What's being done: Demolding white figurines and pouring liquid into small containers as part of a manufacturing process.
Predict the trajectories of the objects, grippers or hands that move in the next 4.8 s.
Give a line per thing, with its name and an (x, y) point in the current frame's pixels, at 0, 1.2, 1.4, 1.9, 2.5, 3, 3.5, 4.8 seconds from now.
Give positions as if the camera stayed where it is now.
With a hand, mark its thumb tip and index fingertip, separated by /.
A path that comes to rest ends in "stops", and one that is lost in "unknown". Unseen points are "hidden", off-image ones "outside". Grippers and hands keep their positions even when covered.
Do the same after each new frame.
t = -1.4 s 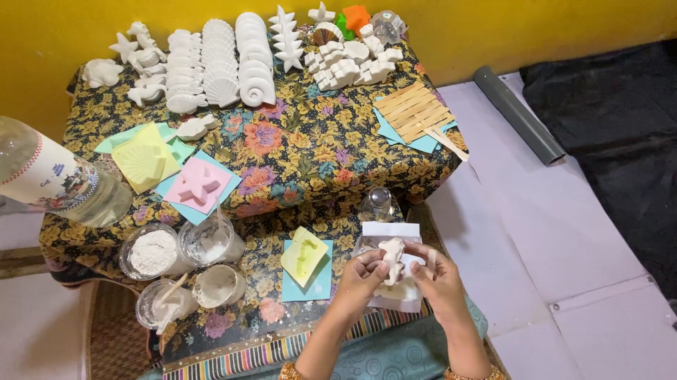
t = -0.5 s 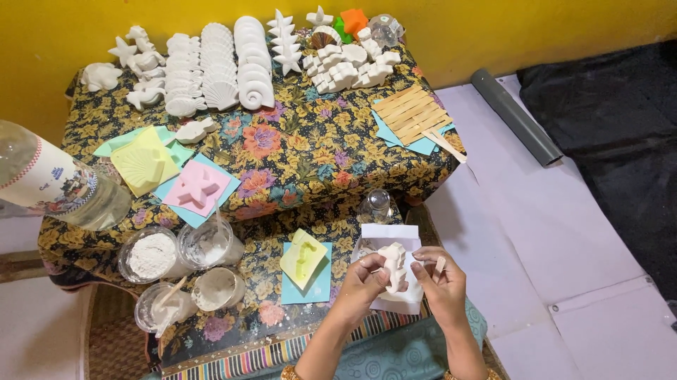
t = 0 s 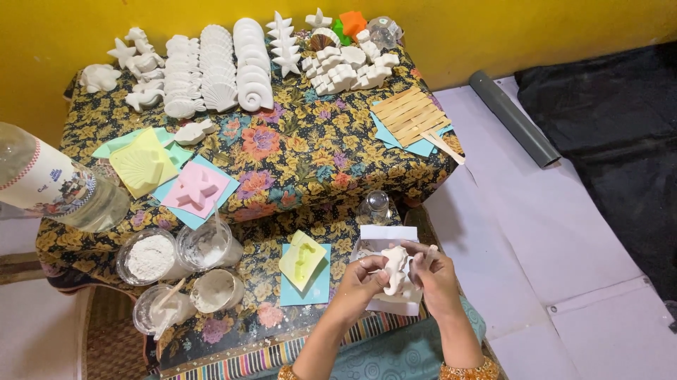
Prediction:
white seahorse figurine: (396, 269) (398, 274) (399, 274) (392, 251) (381, 251) (379, 252) (421, 239) (403, 257)
wooden craft stick: (431, 256) (437, 260) (433, 260) (420, 268) (412, 270) (406, 271) (396, 272) (396, 272)
left hand: (389, 276)/(390, 266) (391, 289)/(393, 273) (393, 288)/(393, 271) (387, 264)/(374, 230) (379, 253)/(379, 239) (372, 250)/(375, 242) (357, 268)/(346, 261) (317, 292)/(317, 283)
right hand: (416, 255)/(403, 245) (417, 260)/(410, 261) (413, 260)/(407, 261) (399, 273)/(397, 262) (395, 273)/(391, 256) (383, 276)/(397, 241) (411, 256)/(425, 231) (409, 265)/(411, 236)

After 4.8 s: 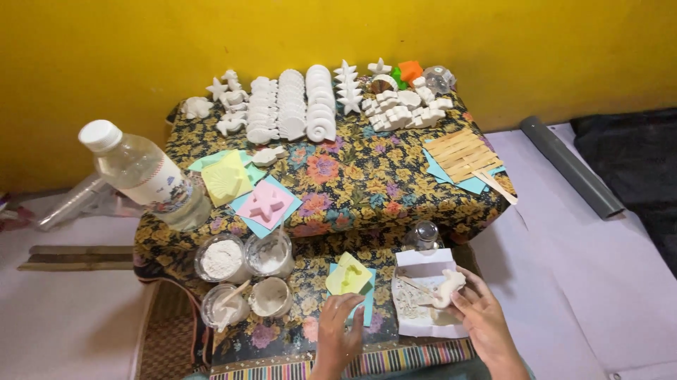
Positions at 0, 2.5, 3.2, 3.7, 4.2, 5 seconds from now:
white seahorse figurine: (449, 288) (223, 133) stops
yellow silicone seahorse mold: (348, 277) (348, 277) (351, 280) (432, 283) (437, 278) (449, 297)
left hand: (362, 309)/(363, 301) (322, 319)/(322, 324) (312, 309)/(316, 310) (411, 286)/(419, 272) (414, 282)/(414, 256) (427, 302)/(418, 297)
right hand: (454, 297)/(457, 268) (281, 158)/(268, 139) (357, 284)/(360, 259) (438, 295)/(446, 275) (461, 293)/(465, 286) (472, 303)/(469, 291)

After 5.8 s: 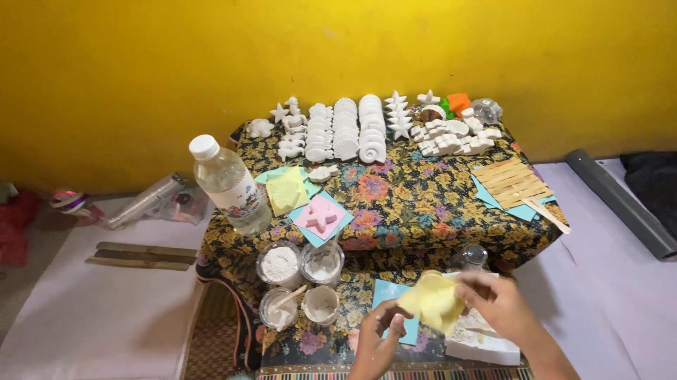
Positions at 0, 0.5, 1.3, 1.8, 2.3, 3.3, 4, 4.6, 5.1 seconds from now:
yellow silicone seahorse mold: (434, 301) (277, 172) (280, 181) stops
white fish figurine: (322, 173) (320, 172) (318, 171) (320, 162) (319, 159) (318, 165) stops
pink silicone starfish mold: (320, 216) (320, 216) (320, 216) (320, 216) (320, 216) (318, 215) (346, 208) (426, 282) (398, 321)
light blue square card: (320, 221) (320, 221) (320, 221) (320, 221) (320, 221) (319, 222) (347, 212) (424, 280) (398, 317)
left hand: (401, 315)/(407, 310) (361, 334)/(364, 334) (368, 335)/(373, 333) (371, 339)/(374, 339) (367, 339)/(371, 340) (362, 337)/(365, 337) (360, 338)/(364, 335) (355, 336)/(361, 334) (382, 323)/(385, 318)
right hand: (459, 292)/(457, 281) (286, 162)/(290, 162) (325, 175)/(326, 168) (322, 161)/(326, 153) (325, 168)/(324, 150) (316, 219)/(338, 211) (345, 208)/(358, 180) (440, 282)/(432, 272) (407, 328)/(407, 317)

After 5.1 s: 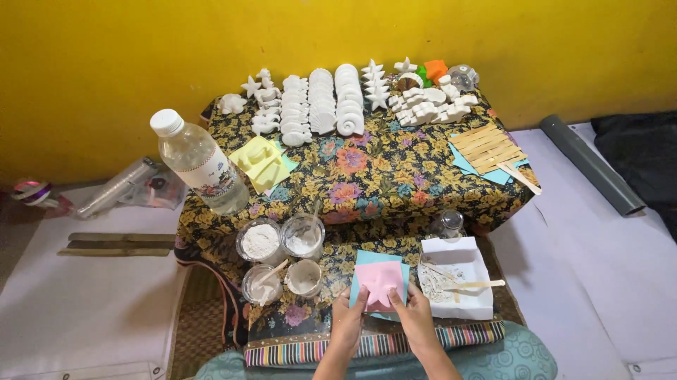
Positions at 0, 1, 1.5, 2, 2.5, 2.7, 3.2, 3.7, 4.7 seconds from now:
pink silicone starfish mold: (380, 286) (403, 272) (440, 264) (448, 271) (437, 270) (440, 271) (441, 268) (440, 267) (445, 262)
light blue square card: (380, 283) (382, 268) (379, 281) (382, 274) stops
white starfish figurine: hidden (403, 273) (438, 264) (446, 271) (441, 270) (443, 271) (445, 270) (445, 269) (451, 265)
left hand: (364, 289)/(368, 286) (378, 281)/(390, 290) (363, 284)/(363, 279) (411, 276)/(406, 269) (424, 261)/(437, 272) (425, 259)/(439, 272) (426, 258)/(439, 266) (424, 258)/(439, 263) (431, 252)/(444, 266)
right hand: (389, 292)/(388, 283) (417, 273)/(395, 264) (461, 269)/(437, 254) (467, 274)/(452, 260) (461, 279)/(457, 275) (466, 276)/(460, 279) (468, 272)/(462, 273) (470, 269)/(466, 272) (470, 265)/(464, 268)

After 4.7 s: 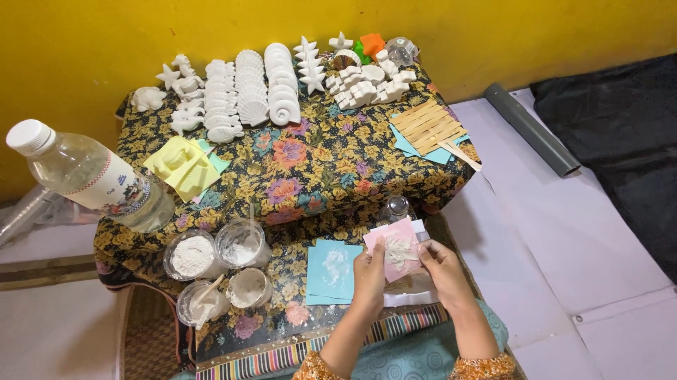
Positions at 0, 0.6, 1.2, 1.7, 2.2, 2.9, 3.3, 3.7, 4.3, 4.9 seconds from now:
pink silicone starfish mold: (395, 250) (412, 254) (407, 254) (405, 250) (407, 247) (404, 247) (407, 243) (410, 237) (408, 242) (417, 248)
left hand: (378, 243)/(393, 254) (399, 256)/(396, 265) (385, 252)/(385, 258) (383, 243)/(384, 256) (386, 259)/(389, 261) (380, 254)/(379, 263) (380, 246)/(382, 252) (381, 242)/(384, 247) (385, 239)/(389, 246) (389, 241)/(387, 236)
right hand: (419, 249)/(414, 253) (413, 256)/(414, 248) (414, 253)/(412, 248) (406, 247)/(410, 244) (414, 248)/(409, 243) (415, 245)/(405, 242) (416, 246)/(412, 237) (418, 243)/(415, 231) (413, 255)/(407, 231) (408, 266)/(418, 249)

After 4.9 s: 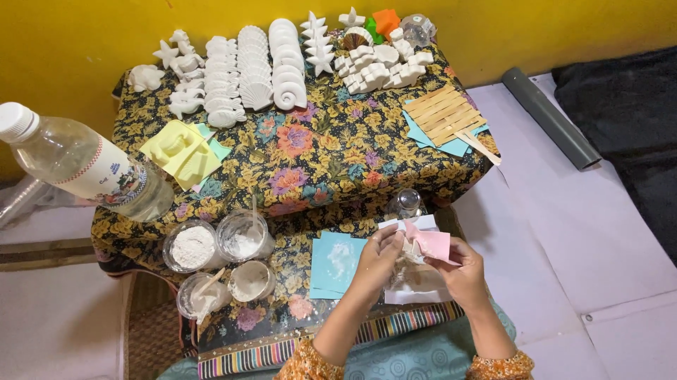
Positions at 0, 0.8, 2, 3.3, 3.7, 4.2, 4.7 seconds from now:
pink silicone starfish mold: (428, 243) (430, 258) (426, 245) (456, 246) (452, 242) (342, 247) (340, 260)
white starfish figurine: (409, 250) (409, 257) (410, 247) (404, 252) (411, 262) (377, 258) (395, 251)
left hand: (399, 235)/(397, 229) (428, 273)/(415, 240) (416, 255)/(406, 237) (414, 264)/(403, 241) (404, 260)/(413, 251) (368, 255)/(377, 235) (387, 256)/(388, 245)
right hand: (418, 261)/(429, 243) (427, 271)/(429, 257) (434, 253)/(441, 258) (474, 245)/(482, 248) (482, 233)/(488, 230) (370, 267)/(369, 252) (430, 268)/(426, 251)

